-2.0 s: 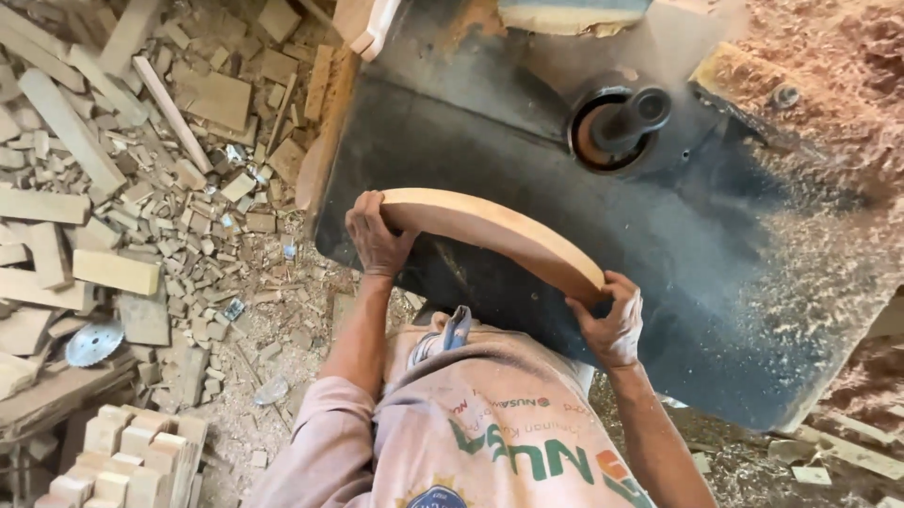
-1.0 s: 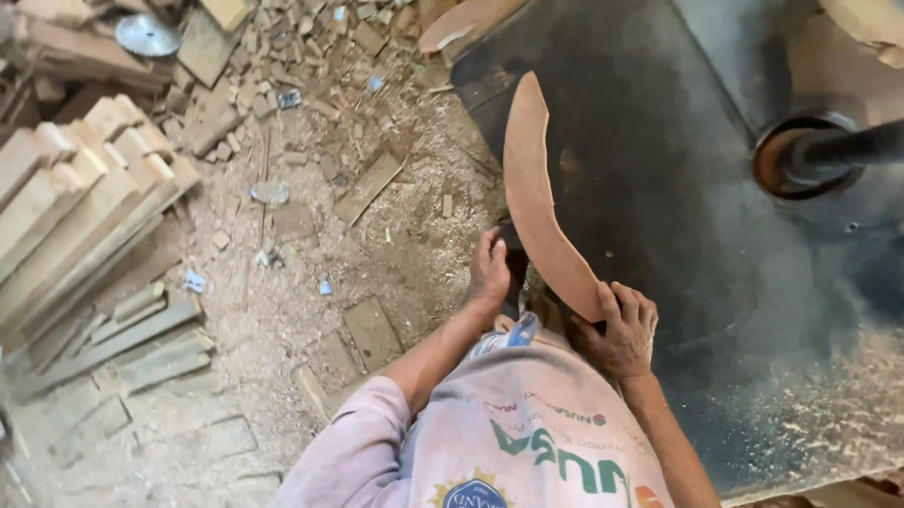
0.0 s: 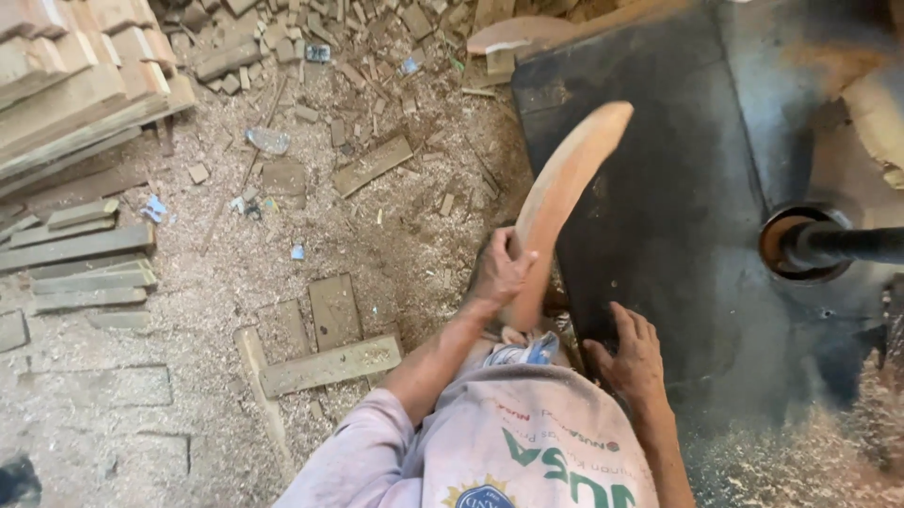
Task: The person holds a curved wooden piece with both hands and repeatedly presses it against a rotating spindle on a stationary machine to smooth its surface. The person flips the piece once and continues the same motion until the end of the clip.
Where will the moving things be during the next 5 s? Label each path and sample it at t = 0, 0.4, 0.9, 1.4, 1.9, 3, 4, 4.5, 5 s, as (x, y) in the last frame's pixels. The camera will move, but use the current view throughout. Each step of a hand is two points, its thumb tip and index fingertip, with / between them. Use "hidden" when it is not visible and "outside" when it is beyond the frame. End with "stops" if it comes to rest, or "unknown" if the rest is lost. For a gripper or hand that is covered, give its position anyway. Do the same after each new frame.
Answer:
curved wooden piece: (544, 214) (574, 256) (707, 267) (712, 240) (754, 231) (636, 282) (641, 259) (642, 296) (643, 283)
left hand: (537, 252)/(518, 233) (542, 248)/(569, 222) (673, 240)/(715, 196) (661, 202)/(700, 149) (702, 199)/(746, 138) (675, 207)/(708, 165) (679, 179)/(703, 133) (676, 177)/(704, 149) (679, 180)/(705, 150)
right hand: (586, 346)/(614, 305) (616, 326)/(698, 298) (668, 343)/(734, 356) (669, 317)/(716, 328) (715, 311)/(773, 332) (696, 344)/(693, 367) (674, 322)/(698, 328) (635, 207)/(685, 208) (677, 396)/(719, 439)

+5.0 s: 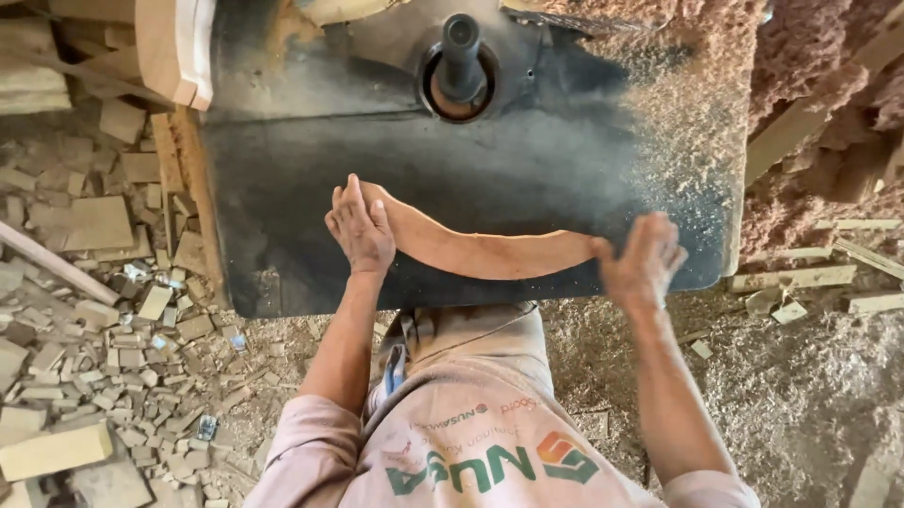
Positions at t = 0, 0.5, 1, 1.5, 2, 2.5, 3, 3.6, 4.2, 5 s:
curved wooden piece: (473, 255) (472, 257) (477, 256) (484, 200) (473, 196) (458, 167) (445, 134) (441, 112) (435, 113) (429, 115)
left hand: (378, 203)/(353, 176) (384, 192)/(354, 184) (384, 193)/(355, 186) (368, 209)/(321, 184) (405, 251)/(367, 205) (422, 209)/(375, 172) (404, 177)/(368, 140) (393, 162)/(355, 118) (389, 164)/(348, 122) (376, 171)/(334, 131)
right hand: (593, 243)/(643, 213) (544, 232)/(577, 233) (553, 242)/(580, 235) (606, 206)/(617, 206) (543, 247)/(566, 231) (536, 196)/(537, 180) (522, 163)/(524, 145) (511, 136)/(512, 123) (508, 137)/(506, 121) (493, 133)/(491, 119)

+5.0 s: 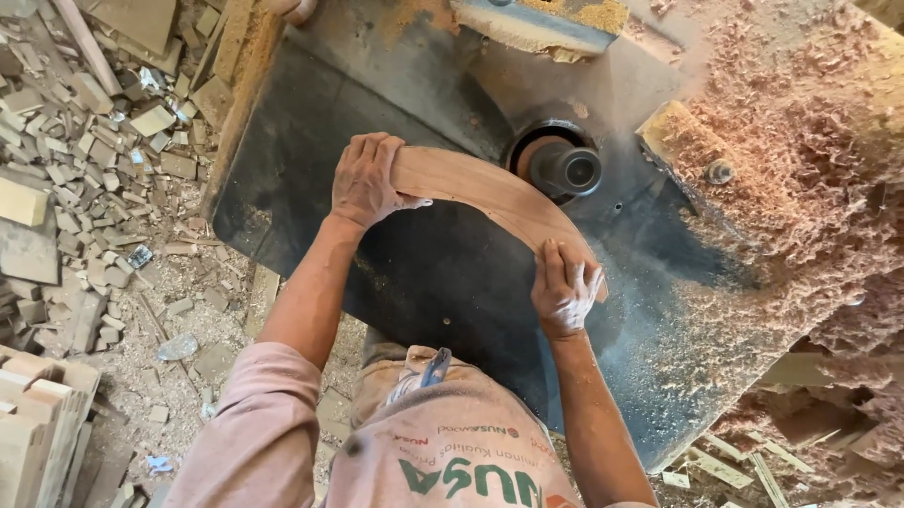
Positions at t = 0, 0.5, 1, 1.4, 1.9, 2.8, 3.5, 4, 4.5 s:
curved wooden piece: (497, 193) (496, 207) (506, 201) (510, 196) (503, 191) (490, 185) (479, 178) (474, 176) (470, 173)
left hand: (417, 201)/(400, 147) (421, 213)/(407, 158) (443, 207)/(427, 148) (442, 201)/(425, 140) (436, 197)/(413, 139) (415, 194)/(393, 136) (404, 188)/(381, 135) (397, 187)/(373, 135) (394, 185)/(367, 135)
right hand: (541, 253)/(548, 242) (539, 274)/(545, 264) (549, 271)/(558, 264) (551, 263)/(559, 255) (547, 254)/(552, 247) (539, 242)/(540, 235) (529, 234)/(531, 225) (524, 231)/(524, 221) (518, 227)/(519, 220)

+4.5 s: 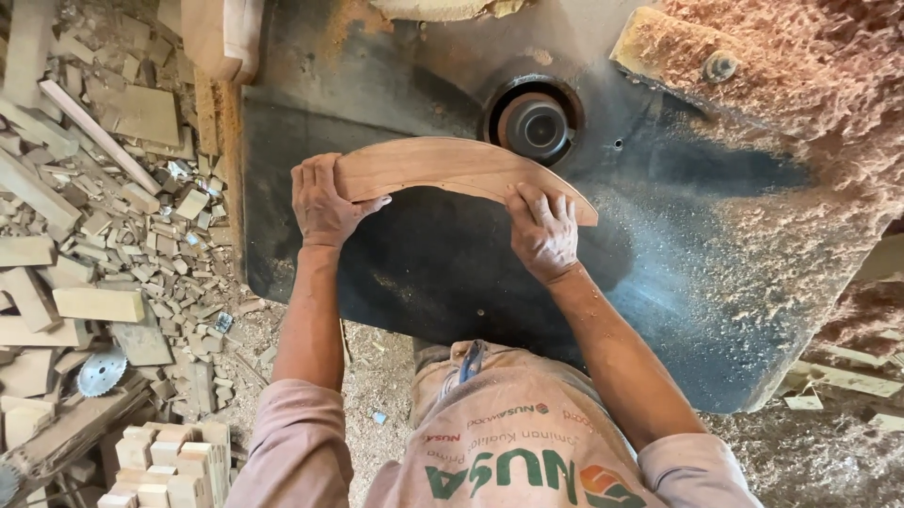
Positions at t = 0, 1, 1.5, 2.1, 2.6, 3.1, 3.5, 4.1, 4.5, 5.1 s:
curved wooden piece: (446, 162) (427, 158) (417, 155) (406, 153) (397, 151) (393, 149) (389, 149) (379, 150) (364, 151) (383, 176)
left hand: (383, 198)/(339, 162) (368, 197)/(320, 163) (359, 196)/(308, 165) (352, 202)/(297, 170) (348, 201)/(291, 169) (344, 200)/(286, 171) (341, 203)/(283, 172) (335, 204)/(275, 177) (321, 204)/(265, 186) (351, 216)/(301, 184)
right hand: (509, 201)/(508, 194) (491, 192)/(486, 184) (485, 187)/(474, 177) (472, 181)/(463, 171) (471, 179)/(458, 172) (463, 177)/(453, 172) (460, 174)/(448, 170) (450, 172)/(438, 165) (435, 168)/(418, 161) (460, 204)/(459, 198)

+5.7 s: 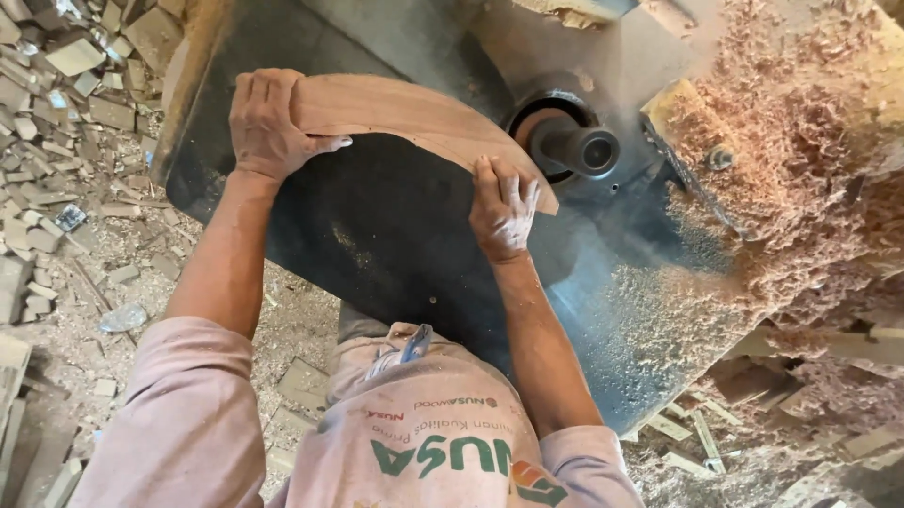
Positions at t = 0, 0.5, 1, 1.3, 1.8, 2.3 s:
right hand: (479, 168)/(480, 159) (479, 165)/(480, 155) (476, 163)/(475, 152) (474, 161)/(474, 150) (471, 159)/(471, 148) (468, 158)/(467, 144)

